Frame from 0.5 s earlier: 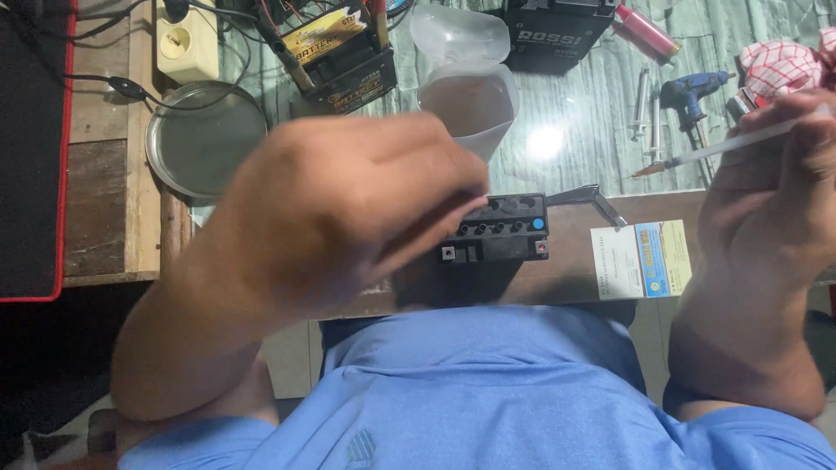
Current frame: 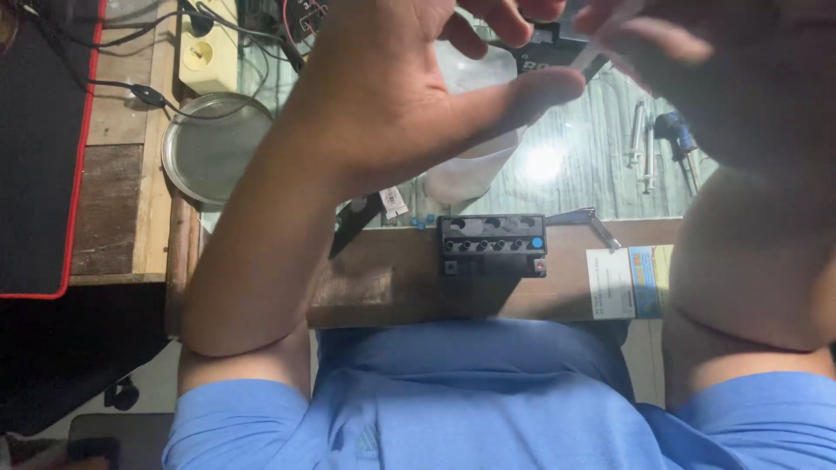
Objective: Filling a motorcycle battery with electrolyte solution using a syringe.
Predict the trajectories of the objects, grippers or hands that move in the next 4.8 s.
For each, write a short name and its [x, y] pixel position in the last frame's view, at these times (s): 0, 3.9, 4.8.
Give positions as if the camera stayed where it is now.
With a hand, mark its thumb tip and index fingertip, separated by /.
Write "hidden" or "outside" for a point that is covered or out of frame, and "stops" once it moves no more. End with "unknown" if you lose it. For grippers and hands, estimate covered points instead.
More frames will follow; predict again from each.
clear plastic syringe with orange tip: [604, 37] [513, 61] [544, 39]
left hand: [573, 91]/[539, 18] [539, 65]/[525, 36] [437, 133]/[412, 114]
right hand: [609, 23]/[592, 25] [513, 40]/[556, 12] [554, 5]/outside

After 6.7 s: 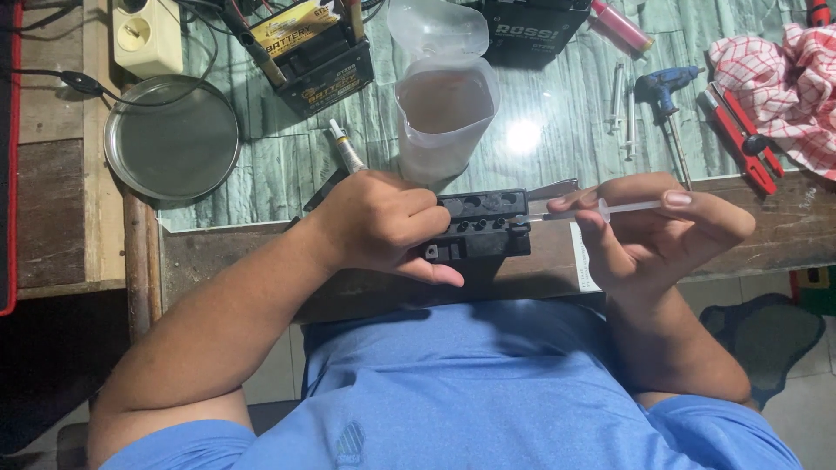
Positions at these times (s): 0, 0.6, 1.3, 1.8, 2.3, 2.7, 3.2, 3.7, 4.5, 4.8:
clear plastic syringe with orange tip: [594, 210] [593, 215] [581, 219] [711, 134] outside outside [452, 24] [458, 30] [464, 20] [465, 16]
left hand: [464, 284]/[411, 232] [466, 282]/[414, 230] [466, 282]/[414, 230] [439, 252]/[377, 237] [517, 9]/outside [466, 39]/outside [469, 31]/outside [460, 39]/outside [447, 41]/outside [451, 43]/outside
right hand: [586, 208]/[670, 209] [588, 210]/[660, 216] [580, 220]/[638, 221] [742, 132]/[805, 103] outside [467, 6]/outside outside outside outside outside

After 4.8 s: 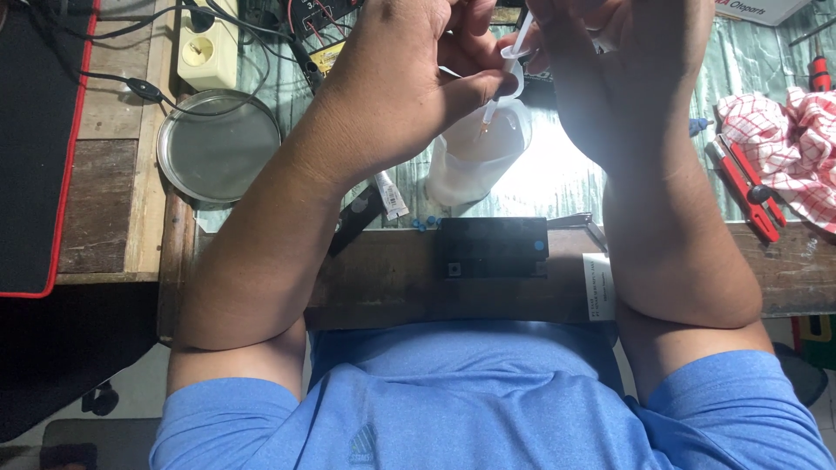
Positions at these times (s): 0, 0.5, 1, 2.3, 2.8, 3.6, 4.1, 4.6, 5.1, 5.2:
clear plastic syringe with orange tip: [509, 63] [509, 64] [508, 57] [507, 48] [510, 41] [530, 27] [646, 32] [673, 249] [627, 267] [625, 268]
left hand: [493, 83]/[488, 38] [499, 84]/[484, 46] [508, 80]/[489, 42] [549, 87]/[492, 37] [549, 82]/[485, 31] [521, 59]/[465, 52] [447, 212]/[455, 168] [482, 334]/[461, 282] [490, 302]/[498, 241] [500, 299]/[507, 233]
right hand: outside [519, 20]/outside [527, 17]/outside [496, 59]/[538, 29] [488, 65]/[531, 8] [515, 37]/[571, 3] [698, 35]/[732, 41] [820, 254]/[653, 244] [622, 267]/[710, 298] [619, 268]/[700, 300]

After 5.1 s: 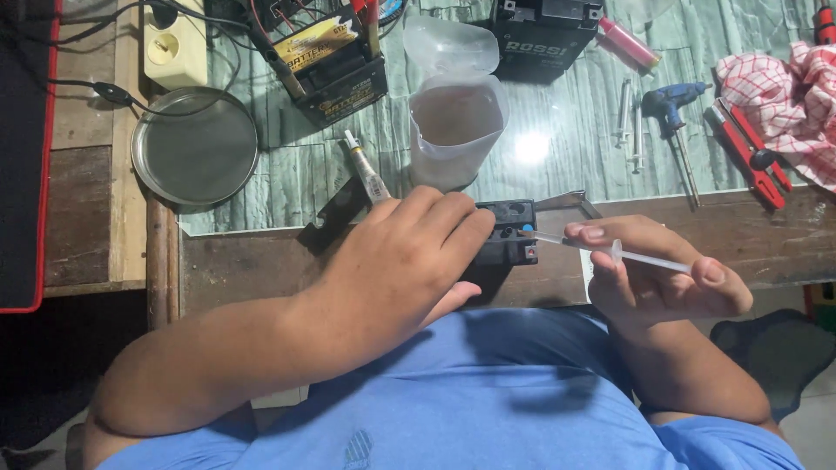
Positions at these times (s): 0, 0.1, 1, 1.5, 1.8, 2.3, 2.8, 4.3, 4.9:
clear plastic syringe with orange tip: [609, 251] [606, 252] [588, 247] [590, 220] [588, 215] [588, 214] [584, 217] [617, 161] [508, 2]
left hand: [472, 294]/[473, 231] [482, 290]/[483, 222] [470, 280]/[466, 199] [471, 278]/[465, 198] [472, 278]/[465, 199] [473, 277]/[464, 200] [473, 278]/[465, 200] [443, 309]/[385, 300] outside/[429, 3]
right hand: [605, 250]/[693, 280] [602, 251]/[683, 283] [583, 249]/[662, 276] [594, 223]/[658, 216] [591, 217]/[658, 206] [597, 217]/[655, 210] [594, 211]/[645, 213] [628, 139]/[680, 126] outside

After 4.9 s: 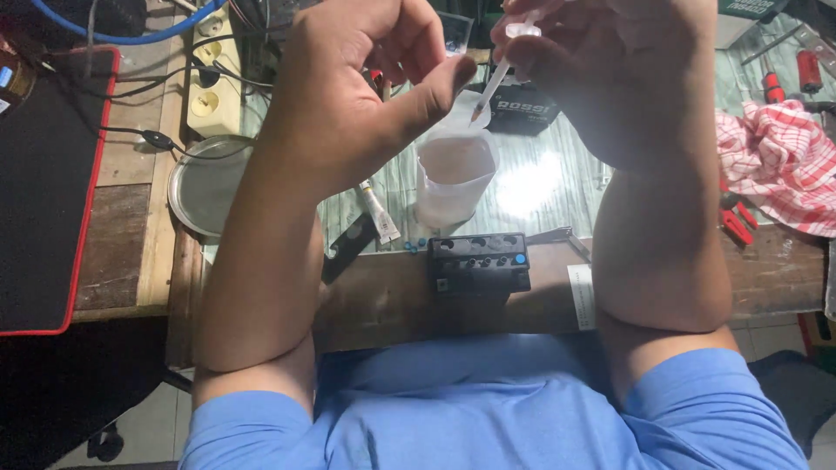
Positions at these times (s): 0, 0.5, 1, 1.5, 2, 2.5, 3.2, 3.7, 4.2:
clear plastic syringe with orange tip: [499, 72] [482, 83] [487, 91] [478, 106] [474, 105] [477, 101] [479, 97] [480, 99] [482, 105]
left hand: [475, 62]/[441, 74] [495, 123]/[461, 86] [502, 107]/[467, 84] [496, 129]/[462, 90] [492, 114]/[469, 87] [472, 122]/[456, 85] [468, 125]/[455, 87] [495, 118]/[459, 83] [495, 132]/[460, 80]
right hand: [500, 41]/[527, 15] [499, 62]/[502, 42] [491, 74]/[507, 59] [482, 88]/[498, 53] [469, 93]/[489, 72] [489, 48]/[510, 39] [488, 38]/[515, 22] [481, 67]/[502, 66] [474, 88]/[483, 56]

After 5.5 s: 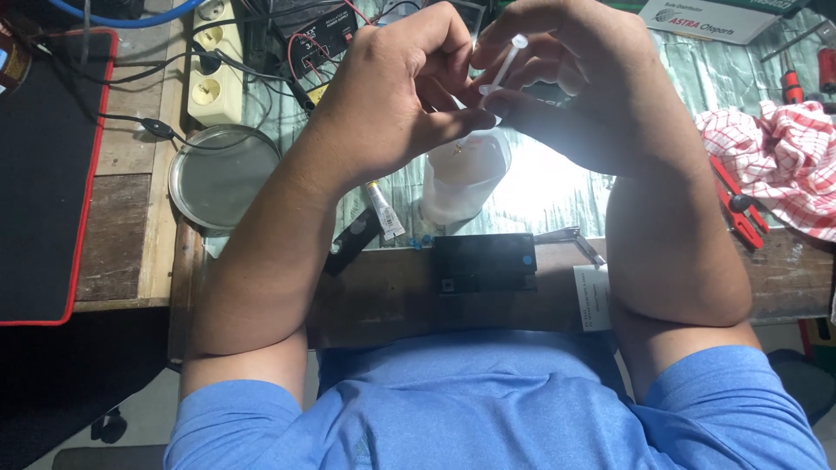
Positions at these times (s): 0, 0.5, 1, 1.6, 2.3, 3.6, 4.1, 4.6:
clear plastic syringe with orange tip: [487, 94] [486, 97] [491, 99] [523, 104] [554, 103] [604, 212] [595, 228] [590, 237]
left hand: [502, 118]/[461, 81] [478, 119]/[456, 84] [515, 121]/[457, 97] [470, 118]/[432, 101] [467, 257]/[427, 232] [442, 312]/[429, 250] [446, 319]/[433, 245] [455, 266]/[400, 239]
right hand: [480, 105]/[495, 56] [475, 104]/[478, 62] [472, 109]/[491, 85] [535, 90]/[598, 60] [587, 91]/[697, 60] [610, 209]/[679, 169] [583, 223]/[658, 208] [583, 238]/[648, 225]

